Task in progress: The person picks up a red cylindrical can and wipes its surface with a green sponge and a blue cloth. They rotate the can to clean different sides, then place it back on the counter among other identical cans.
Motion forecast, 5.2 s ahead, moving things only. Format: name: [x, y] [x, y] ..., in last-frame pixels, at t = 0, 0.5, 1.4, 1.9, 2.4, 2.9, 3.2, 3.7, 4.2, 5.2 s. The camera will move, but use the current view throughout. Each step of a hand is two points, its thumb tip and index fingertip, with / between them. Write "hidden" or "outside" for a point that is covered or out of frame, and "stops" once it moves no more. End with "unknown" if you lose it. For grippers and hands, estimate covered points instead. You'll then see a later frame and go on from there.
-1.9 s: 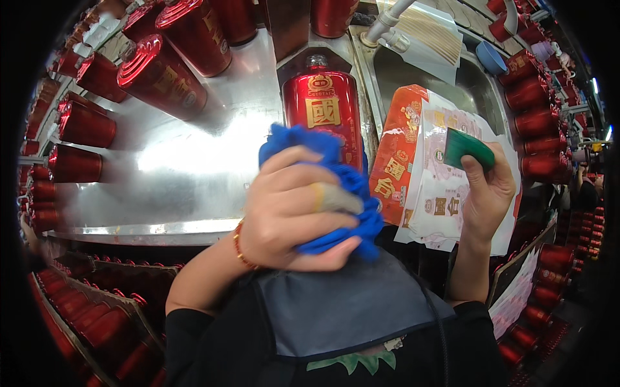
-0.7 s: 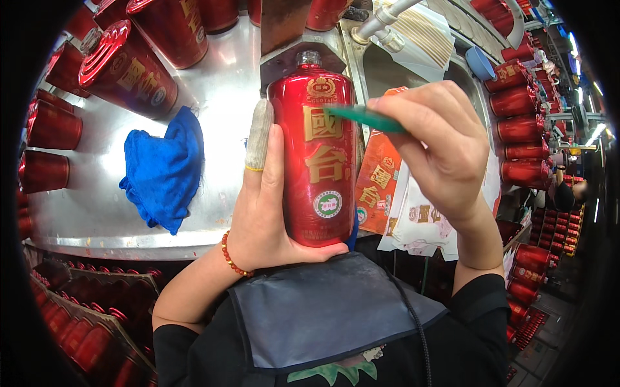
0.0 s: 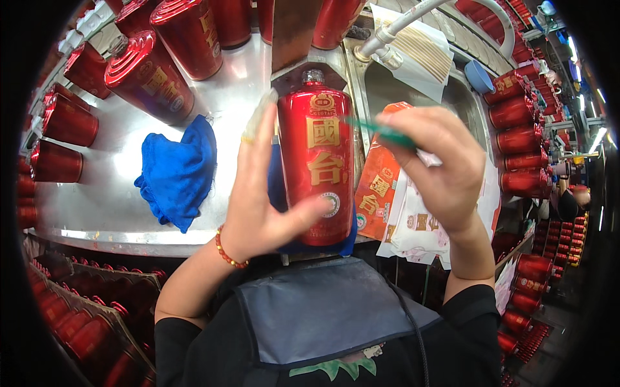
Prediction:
green squeegee: [383, 133] [327, 159] [360, 111] [353, 82] [390, 94] [357, 118] [333, 254] [387, 151] [345, 182] [337, 180]
left hand: [328, 209]/[269, 103] [342, 245]/[281, 141] [341, 242]/[285, 143] [333, 247]/[279, 147] [340, 210]/[345, 132] [308, 245]/[287, 180] [333, 243]/[279, 147] [318, 228]/[276, 147] [316, 229]/[277, 146] [324, 224]/[286, 145]
right hand: [387, 143]/[383, 118] [364, 163]/[340, 142] [371, 113]/[363, 92] [360, 81]/[356, 59] [389, 97]/[386, 81] [363, 138]/[353, 115] [354, 236]/[338, 228] [372, 172]/[371, 160] [366, 186]/[353, 173] [367, 187]/[355, 167]

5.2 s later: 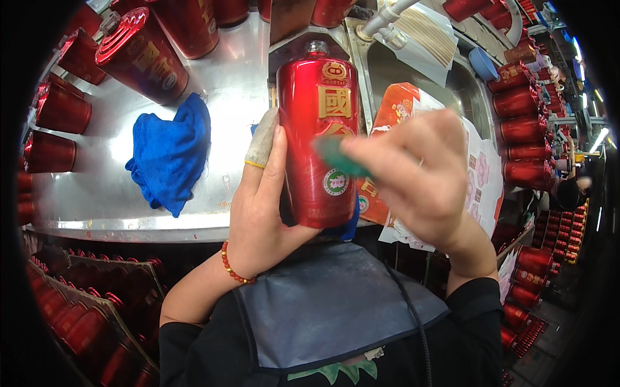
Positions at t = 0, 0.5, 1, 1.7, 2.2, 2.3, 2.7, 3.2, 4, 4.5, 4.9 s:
crumpled blue cloth: [170, 155] [170, 155] [170, 155] [172, 140] [311, 135] [315, 154] [308, 103] [200, 149] stops
green squeegee: [339, 155] [358, 144] [355, 139] [328, 254] [461, 167] [464, 170] [459, 159] [352, 130] [323, 236] [339, 174] [415, 164]
left hand: [324, 206]/[284, 118] [324, 205]/[284, 118] [322, 208]/[282, 120] [201, 157]/[189, 115] [359, 187]/[388, 155] [356, 203]/[384, 171] [357, 147]/[377, 121] [248, 178]/[213, 116] [332, 216]/[282, 111] [330, 208]/[277, 108] [310, 206]/[313, 140]
right hand: [371, 163]/[359, 140] [385, 152]/[363, 128] [370, 149]/[353, 128] [345, 247]/[328, 252] [448, 175]/[462, 160] [450, 176]/[464, 162] [449, 166]/[459, 155] [380, 134]/[364, 112] [355, 200]/[339, 189] [366, 185]/[362, 171] [416, 168]/[420, 144]

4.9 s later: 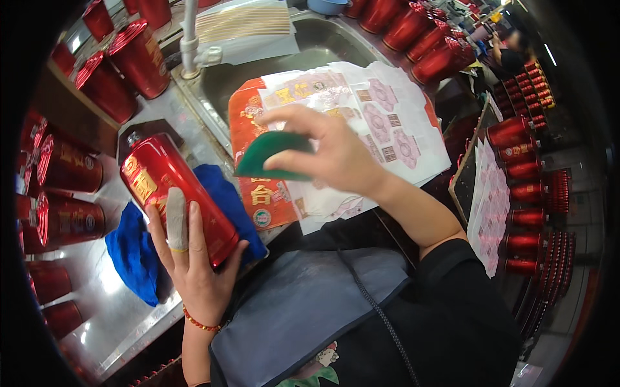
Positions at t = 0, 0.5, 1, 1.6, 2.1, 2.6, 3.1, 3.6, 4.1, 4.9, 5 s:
green squeegee: [273, 157] [393, 103] [393, 70] [377, 67] [372, 72] [278, 198] [238, 235] [234, 212] [277, 222] [274, 225] [272, 214]
clear decal with gold square emblem: [341, 106] [341, 106] [341, 106] [368, 75] [151, 154] [175, 216] [180, 241] [170, 210] [186, 201] [191, 202] [191, 203]
left hand: [232, 246]/[179, 204] [226, 255]/[149, 230] [228, 252]/[155, 225] [227, 250]/[155, 221] [239, 240]/[161, 210] [246, 243]/[142, 206] [246, 245]/[141, 208] [197, 218]/[149, 187] [190, 222]/[151, 185] [168, 212]/[159, 180] [161, 208]/[154, 176]
right hand: [276, 160]/[267, 136] [364, 93]/[376, 84] [364, 68]/[361, 64] [353, 66]/[357, 67] [338, 39]/[339, 39] [232, 156]/[223, 158] [178, 204]/[175, 201] [178, 177]/[179, 167] [208, 204]/[200, 144] [204, 217]/[196, 155] [202, 207]/[197, 156]

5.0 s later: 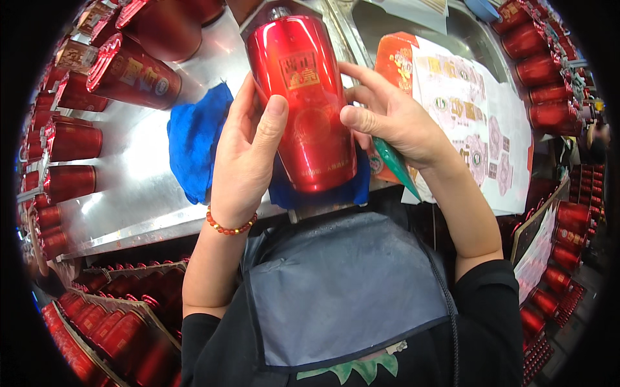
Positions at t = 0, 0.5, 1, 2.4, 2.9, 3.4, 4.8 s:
green squeegee: [394, 164] [391, 168] [394, 166] [396, 158] [394, 158] [397, 76] [394, 51]
left hand: [284, 96]/[278, 64] [308, 88]/[286, 51] [312, 84]/[292, 54] [292, 114]/[274, 70] [295, 120]/[275, 73] [313, 154]/[263, 81] [324, 191]/[253, 86]
right hand: [335, 118]/[329, 70] [335, 119]/[329, 73] [340, 121]/[329, 75] [342, 117]/[328, 82] [338, 117]/[326, 80] [393, 46]/[376, 39] [389, 80]/[380, 52]

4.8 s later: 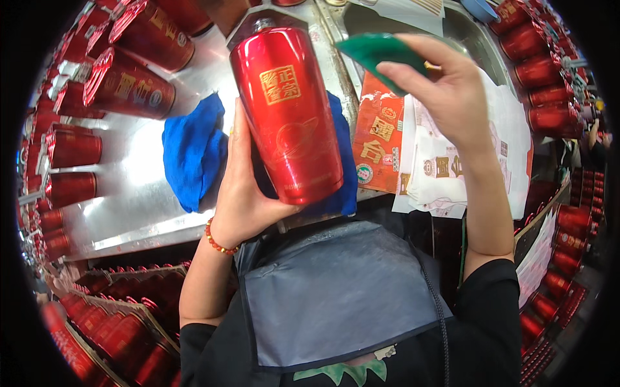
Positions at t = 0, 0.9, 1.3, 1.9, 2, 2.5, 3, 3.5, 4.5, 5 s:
red bottle with gold lettering: [288, 114] [301, 106] [300, 108] [292, 111] [289, 110] [288, 113] [282, 115] [284, 119] [290, 118] [294, 109]
green squeegee: [381, 58] [321, 173] [335, 246] [369, 91] [400, 71] [359, 3] [395, 42] [458, 38] [458, 35] [442, 282]
clear decal with gold square emblem: [292, 124] [321, 110] [301, 114] [305, 113] [301, 113] [300, 124] [271, 136] [257, 145] hidden hidden
left hand: [314, 199]/[242, 97] [321, 179]/[245, 98] [314, 187]/[255, 104] [315, 183]/[243, 105] [318, 189]/[240, 103] [325, 187]/[242, 94] [312, 207]/[246, 110] [315, 199]/[242, 122] [314, 202]/[249, 115] [390, 296]/[394, 134]
right hand: [376, 88]/[366, 59] [352, 178]/[316, 182] [358, 211]/[337, 206] [382, 105]/[385, 79] [387, 103]/[387, 78] [328, 47]/[321, 24] [369, 85]/[369, 70] [461, 22]/[453, 24] [457, 14]/[463, 18] [412, 222]/[413, 213]

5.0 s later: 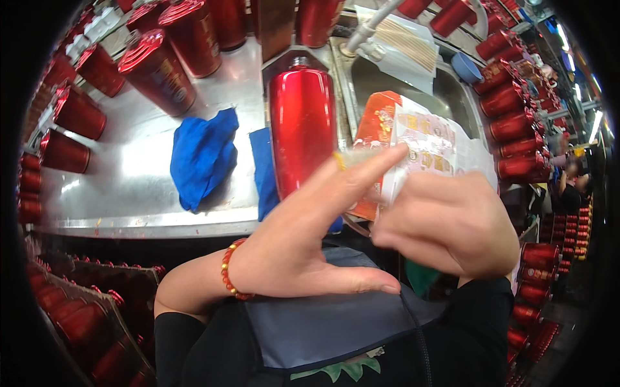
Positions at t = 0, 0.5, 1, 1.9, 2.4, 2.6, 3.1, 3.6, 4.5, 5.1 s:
green squeegee: [421, 275] [444, 233] [378, 267] [375, 240] [373, 237] [374, 237] [373, 236] [372, 237] [372, 237] [366, 240]
thin gold decal strip: [356, 224] [356, 214] [338, 228] [324, 205] [316, 207] [319, 206] [320, 206] [316, 207] [306, 209] [342, 197]
left hand: [378, 289]/[392, 160] [291, 229]/[292, 223] [327, 238]/[324, 228] [307, 205]/[289, 210] [281, 212]/[270, 211] [299, 242]/[315, 241] [281, 234]/[292, 214] [321, 204]/[302, 132] [298, 215]/[268, 144] [311, 223]/[333, 212]
right hand: [397, 228]/[398, 220] [426, 198]/[423, 201] [342, 257]/[332, 216] [343, 203]/[348, 206] [340, 203]/[346, 206] [339, 202]/[346, 205] [338, 202]/[344, 204] [338, 204]/[346, 207] [336, 204]/[344, 207] [332, 207]/[339, 206]

